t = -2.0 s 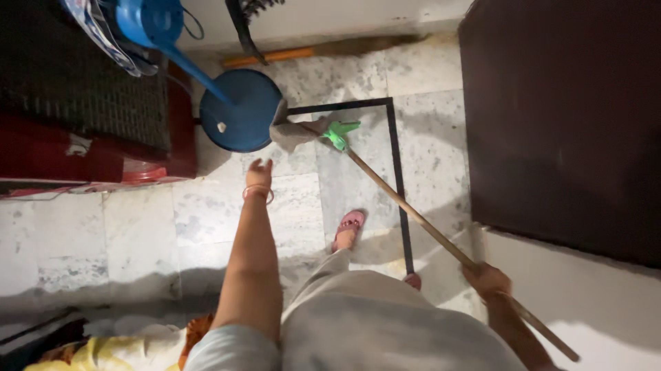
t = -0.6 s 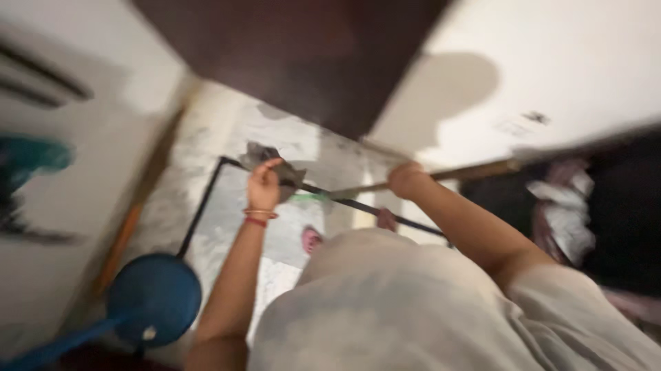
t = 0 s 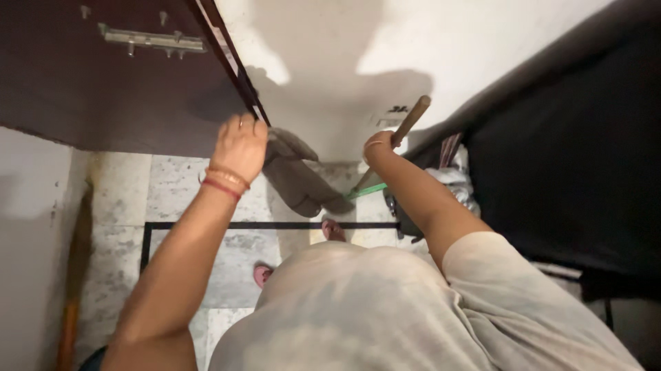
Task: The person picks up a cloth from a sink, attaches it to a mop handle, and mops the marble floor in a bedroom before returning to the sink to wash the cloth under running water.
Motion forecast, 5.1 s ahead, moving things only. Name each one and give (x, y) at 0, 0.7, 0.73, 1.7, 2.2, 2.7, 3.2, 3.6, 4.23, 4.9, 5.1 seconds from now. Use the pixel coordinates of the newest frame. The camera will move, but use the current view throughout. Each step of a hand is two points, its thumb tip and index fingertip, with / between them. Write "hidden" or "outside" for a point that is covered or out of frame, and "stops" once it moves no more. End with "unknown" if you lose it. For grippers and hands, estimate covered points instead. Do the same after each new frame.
grey-brown cloth: (293, 173) (245, 104) (245, 103) (255, 151) (240, 195) (195, 210) (123, 134) (4, 19) outside outside outside
green floor mop with wooden handle: (380, 160) (383, 133) (383, 133) (383, 133) (383, 133) (383, 133) hidden hidden hidden hidden hidden
dark brown door with metal latch: (124, 77) (102, 75) (102, 77) (97, 91) (56, 129) outside outside outside outside hidden hidden
left hand: (258, 138)/(258, 132) (219, 44)/(209, 19) (219, 43)/(209, 18) (225, 104)/(208, 83) (208, 178)/(193, 168) (175, 199)/(163, 189) (23, 86)/(9, 57) outside outside outside outside
right hand: (381, 161)/(382, 155) (352, 157)/(345, 151) (350, 158)/(342, 153) (311, 165)/(297, 158) (305, 168)/(291, 163) (267, 177)/(246, 169) (167, 151)/(150, 148) (78, 37)/(78, 41) outside outside outside

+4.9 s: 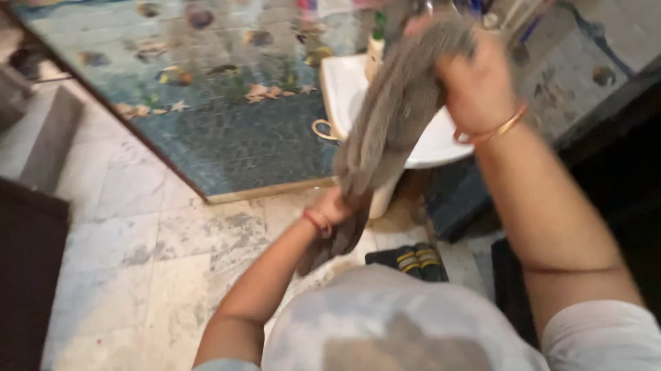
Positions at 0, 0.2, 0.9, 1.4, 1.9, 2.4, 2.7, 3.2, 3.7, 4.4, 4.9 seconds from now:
grey-brown cloth: (387, 124) (422, 50) (408, 108) (403, 146) (404, 137) (405, 132) (409, 121) (408, 125) (430, 89) (411, 112) (422, 85)
chrome tap handle: hidden hidden (431, 38) (418, 54) (423, 24) stops
left hand: (367, 199)/(361, 192) (373, 105)/(376, 99) (424, 87)/(420, 81) (415, 107)/(409, 112) (423, 106)/(421, 106) (419, 95)/(419, 95) (421, 95)/(415, 100) (418, 105)/(416, 111) (424, 107)/(422, 112) (415, 98)/(415, 100) (414, 89)/(418, 90)
right hand: (442, 60)/(425, 39) outside (408, 59)/(413, 65) (408, 66)/(413, 53) (424, 89)/(420, 71) (417, 104)/(418, 107) (426, 79)/(426, 85) (414, 88)/(416, 71) (458, 33)/(458, 32) (432, 84)/(429, 80) (457, 37)/(450, 23)

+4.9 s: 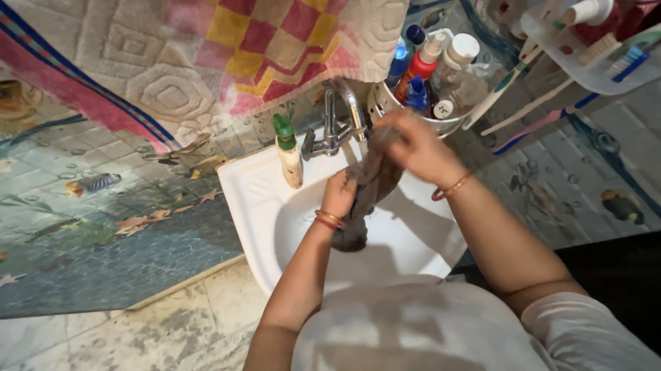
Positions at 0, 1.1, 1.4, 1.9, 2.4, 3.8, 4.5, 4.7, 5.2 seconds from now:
grey-brown cloth: (367, 188) (362, 208) (361, 212) (366, 202) (370, 197) (365, 214) (371, 215) (377, 204) (383, 184)
left hand: (354, 178)/(360, 175) (352, 180)/(358, 179) (354, 179)/(364, 179) (358, 181)/(358, 171) (366, 183)/(366, 174) (369, 183)/(369, 179) (370, 184)/(361, 193) (383, 202)/(380, 191) (367, 185)/(365, 181)
right hand: (405, 136)/(389, 116) (384, 173)/(384, 151) (366, 187)/(371, 180) (385, 142)/(380, 131) (384, 147)/(382, 144) (375, 177)/(370, 169) (369, 189)/(372, 181) (372, 171)/(370, 167) (419, 141)/(417, 139)

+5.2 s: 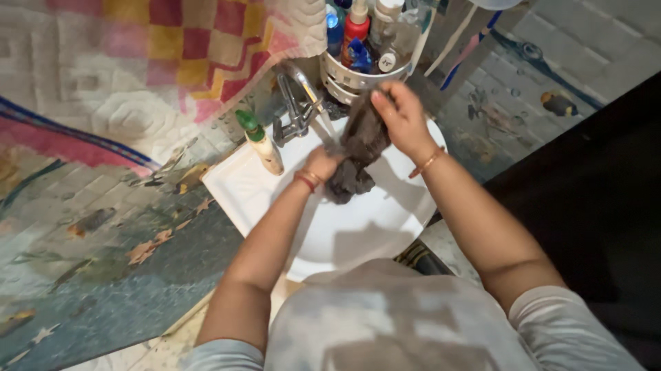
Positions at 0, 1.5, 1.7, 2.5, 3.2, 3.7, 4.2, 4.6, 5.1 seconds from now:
grey-brown cloth: (358, 147) (375, 115) (344, 167) (343, 160) (346, 169) (356, 193) (350, 176) (351, 173) (346, 182)
left hand: (346, 153)/(343, 150) (360, 156)/(358, 148) (353, 159)/(347, 141) (319, 155)/(316, 145) (335, 144)/(339, 149) (365, 188)/(359, 185) (342, 184)/(340, 171) (348, 169)/(342, 154) (337, 166)/(344, 161)
right hand: (376, 97)/(375, 96) (423, 60)/(418, 46) (366, 155)/(371, 139) (355, 160)/(357, 132) (377, 148)/(362, 139) (340, 195)/(336, 181) (360, 153)/(338, 166) (368, 151)/(356, 154) (360, 159)/(353, 154)

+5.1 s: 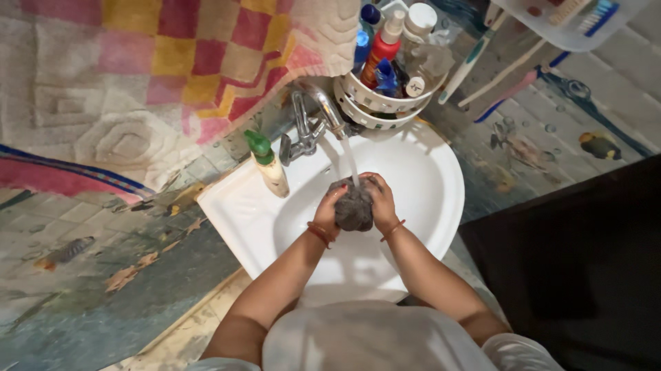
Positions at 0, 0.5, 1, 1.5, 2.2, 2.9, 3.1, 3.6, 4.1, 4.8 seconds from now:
grey-brown cloth: (353, 205) (370, 205) (368, 200) (363, 200) (351, 196) (380, 213) (381, 208) (340, 194) (368, 191) (348, 195)
chrome tap handle: (321, 127) (321, 127) (340, 125) (334, 125) (328, 123) stops
left hand: (344, 187)/(351, 182) (355, 188)/(363, 183) (354, 182)/(361, 177) (349, 182)/(362, 177) (352, 187)/(342, 180) (400, 216)/(387, 209) (399, 210)/(390, 207) (307, 189)/(308, 186) (376, 185)/(367, 187) (336, 181)/(327, 183)
right hand: (369, 182)/(362, 177) (364, 172)/(356, 165) (347, 134)/(353, 134) (340, 130)/(339, 124) (370, 178)/(344, 186) (353, 184)/(345, 194) (372, 189)/(362, 192) (369, 205)/(354, 167) (359, 179)/(352, 185) (374, 175)/(338, 171)

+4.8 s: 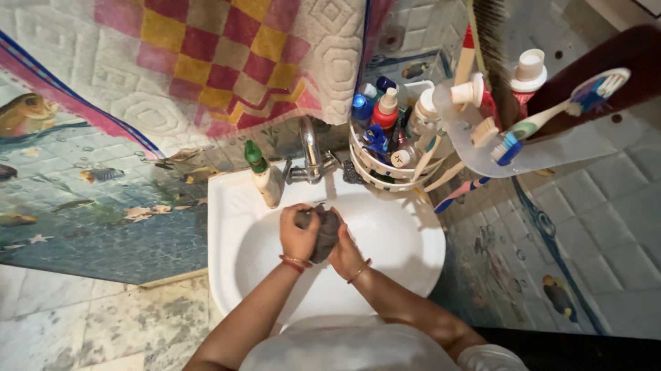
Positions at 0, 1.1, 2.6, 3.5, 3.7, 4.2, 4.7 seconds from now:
grey-brown cloth: (321, 231) (346, 269) (364, 310) outside outside outside outside
left hand: (314, 213)/(306, 212) (361, 293)/(364, 276) (364, 323)/(371, 301) outside outside outside outside
right hand: (350, 224)/(327, 207) (324, 238)/(322, 247) (361, 324)/(372, 292) outside unknown

